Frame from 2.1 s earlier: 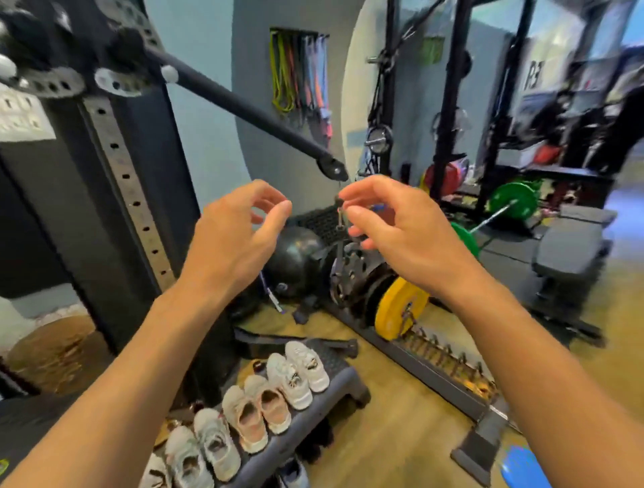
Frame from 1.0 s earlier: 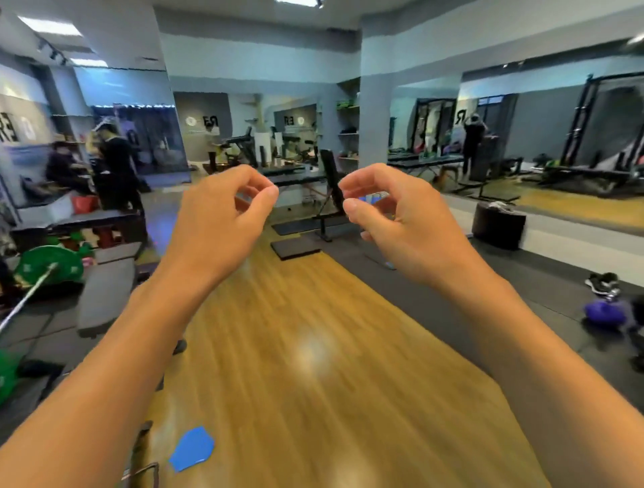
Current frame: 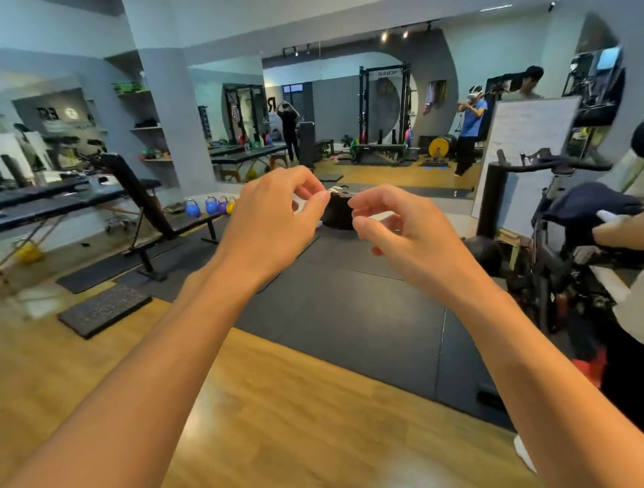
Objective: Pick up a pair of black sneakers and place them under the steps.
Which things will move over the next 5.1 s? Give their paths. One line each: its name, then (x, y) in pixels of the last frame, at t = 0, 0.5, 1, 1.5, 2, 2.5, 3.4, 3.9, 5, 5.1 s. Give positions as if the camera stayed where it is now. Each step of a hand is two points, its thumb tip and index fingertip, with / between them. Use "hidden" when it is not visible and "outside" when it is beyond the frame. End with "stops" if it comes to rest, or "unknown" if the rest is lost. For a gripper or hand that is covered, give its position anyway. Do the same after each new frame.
black sneaker with white sole: hidden hidden (426, 245) (426, 245) (426, 245) (426, 245) (426, 245) (426, 245) (405, 230) (410, 233)
left hand: (327, 188)/(328, 196) (316, 134)/(317, 136) (369, 133)/(370, 133) (381, 134)/(382, 135) (402, 134)/(403, 134) (412, 139)/(412, 140) (426, 182)/(426, 183) (423, 232)/(423, 232) (406, 232)/(404, 232) (411, 236)/(409, 236)
right hand: (356, 217)/(347, 203) (343, 152)/(340, 143) (388, 136)/(388, 131) (395, 135)/(394, 133) (412, 134)/(413, 132) (421, 140)/(421, 138) (431, 179)/(431, 179) (425, 224)/(425, 224) (421, 234)/(422, 236) (415, 235)/(416, 236)

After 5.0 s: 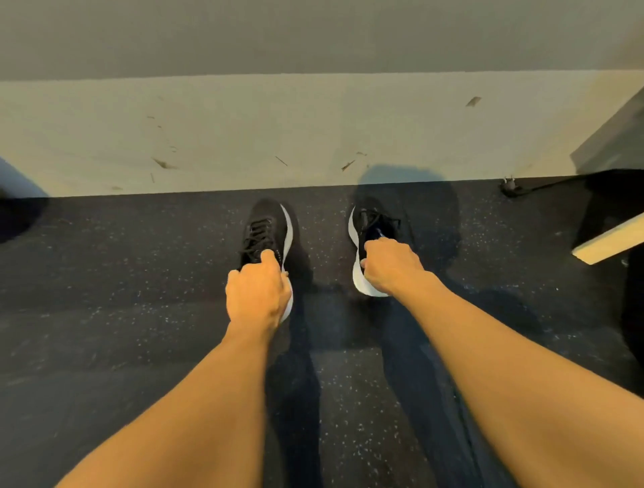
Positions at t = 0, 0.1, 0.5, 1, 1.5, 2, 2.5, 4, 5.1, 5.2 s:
black sneaker with white sole: (267, 247) (296, 246) (292, 261) hidden hidden hidden hidden hidden hidden hidden
black sneaker with white sole: (372, 239) (346, 244) (335, 256) hidden hidden hidden hidden hidden hidden hidden
left hand: (279, 268)/(265, 264) (313, 283)/(301, 278) (310, 295)/(307, 289) unknown
right hand: (367, 256)/(373, 255) (335, 274)/(341, 266) (332, 293)/(333, 285) unknown

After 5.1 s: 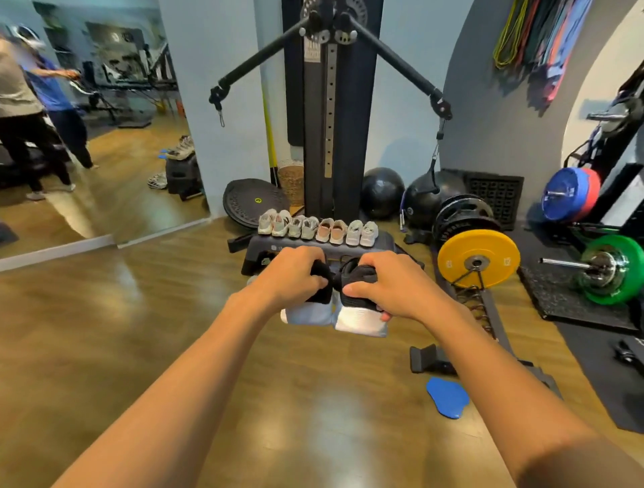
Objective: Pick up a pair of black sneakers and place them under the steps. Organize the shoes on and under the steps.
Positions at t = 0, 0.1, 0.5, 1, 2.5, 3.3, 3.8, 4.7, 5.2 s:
black sneaker with white sole: (314, 297) (316, 271) (312, 210) (305, 231) (312, 298) (311, 285) stops
black sneaker with white sole: (360, 299) (356, 270) (345, 219) (323, 234) (326, 302) (326, 308) stops
left hand: (324, 278)/(321, 273) (324, 250)/(323, 245) (316, 205)/(316, 200) (306, 228)/(307, 226) (311, 306)/(312, 304) (281, 223)/(280, 221) (264, 225)/(264, 224) (273, 211)/(271, 211) (291, 228)/(293, 227)
right hand: (341, 287)/(351, 272) (343, 255)/(356, 251) (338, 207)/(345, 204) (322, 233)/(323, 228) (323, 311)/(321, 309) (286, 220)/(287, 219) (277, 228)/(276, 226) (298, 219)/(301, 216) (304, 228)/(303, 228)

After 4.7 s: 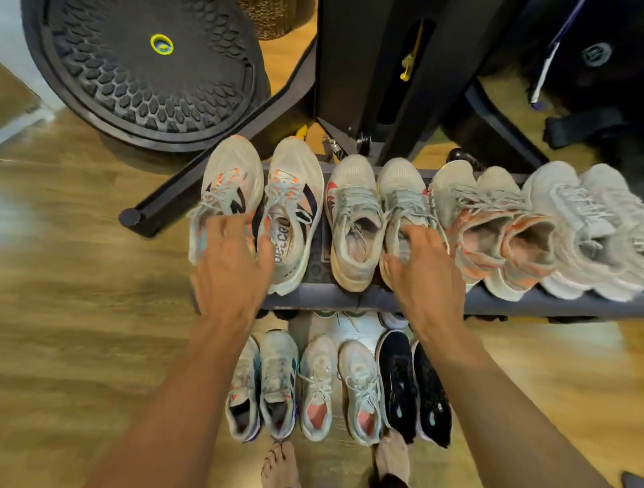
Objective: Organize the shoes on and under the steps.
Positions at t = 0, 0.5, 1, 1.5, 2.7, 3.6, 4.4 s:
white running shoe with navy N logo: (227, 196) (226, 216) (226, 216) (226, 216) (226, 216) (226, 216) hidden
gray sneaker with red swoosh: (355, 221) (352, 215) (334, 220) stops
gray sneaker with red swoosh: (408, 209) (400, 218) (390, 226) stops
beige and orange sneaker: (468, 219) (468, 219) (468, 219) (465, 215) (456, 282) stops
beige and orange sneaker: (518, 233) (518, 233) (518, 233) (514, 226) (510, 266) stops
all-white sneaker: (619, 229) (619, 229) (619, 229) (619, 229) outside outside hidden
left hand: (268, 230)/(251, 218) (353, 273)/(359, 257) (424, 260)/(415, 241) (479, 269)/(477, 259) (614, 289)/(610, 260) (560, 302)/(556, 286) (269, 329)/(259, 310)
right hand: (393, 249)/(404, 223) (408, 268)/(401, 261) (455, 258)/(450, 230) (531, 275)/(518, 266) outside (579, 289)/(569, 264) (279, 330)/(278, 311)

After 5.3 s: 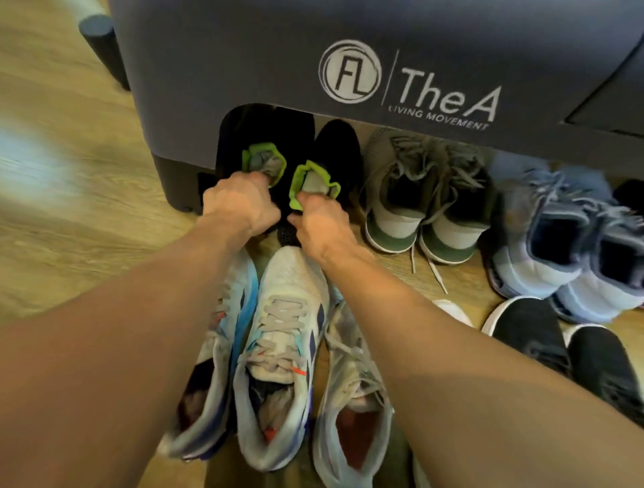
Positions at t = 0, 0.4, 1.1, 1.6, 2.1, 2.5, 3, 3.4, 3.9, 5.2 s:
black shoe with lime collar: (262, 166) (262, 181) stops
black shoe with lime collar: (317, 183) (315, 197) stops
gray sneaker with green heel: (396, 191) (410, 198) (405, 194) (398, 206) stops
gray sneaker with green heel: (458, 201) (463, 214) (462, 210) (454, 228) stops
light blue sneaker: (606, 257) (606, 257) (606, 257) (606, 257) (604, 243) (607, 249) (597, 264) stops
black shoe with pink heel trim: hidden outside outside outside outside outside outside (622, 254) outside hidden
striped running shoe with blue sole: (213, 357) (213, 357) (213, 357) (213, 357) (213, 357) (213, 357) (213, 357) (213, 357) (213, 357) (202, 329)
left hand: (270, 203)/(255, 190) (428, 208)/(408, 194) (406, 231)/(409, 208) (518, 201)/(477, 198) (571, 280)/(549, 259) (569, 293)/(556, 261) outside outside outside (161, 440)/(173, 415)
right hand: (294, 214)/(295, 201) (444, 196)/(456, 177) (443, 253)/(430, 236) (507, 237)/(508, 230) (590, 292)/(586, 272) (596, 301)/(595, 267) outside outside outside (249, 472)/(240, 432)

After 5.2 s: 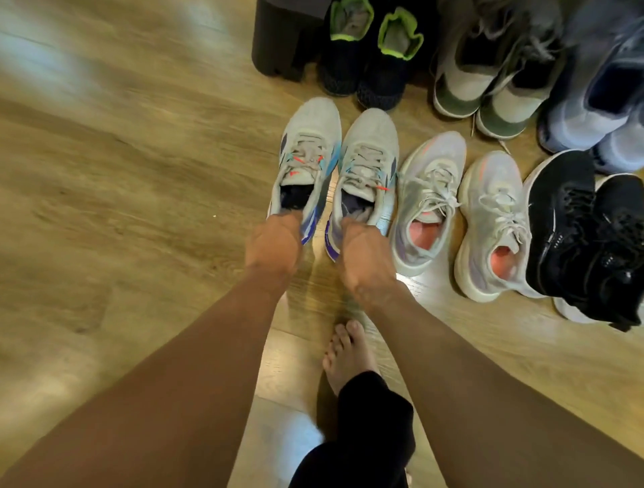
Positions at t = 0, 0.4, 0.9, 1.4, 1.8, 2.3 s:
black sneaker with white sole: (558, 221) (558, 221) (558, 221) (558, 221) (555, 222) (523, 242)
black sneaker with white sole: (609, 252) (609, 252) (609, 252) (609, 252) (616, 243) (584, 252)
white sneaker with pink insole: (428, 201) (428, 201) (429, 201) (423, 209) stops
white sneaker with pink insole: (493, 226) (493, 226) (493, 222) (478, 225) (475, 230) (475, 230)
left hand: (295, 229)/(297, 219) (308, 224)/(302, 207) (416, 265)/(427, 237) (413, 276)/(417, 259) (596, 303)/(589, 275) (554, 327)/(557, 325)
right hand: (357, 245)/(346, 227) (351, 243)/(350, 218) (492, 289)/(488, 274) (460, 287)/(452, 271) (613, 304)/(622, 286) (601, 320)/(579, 303)

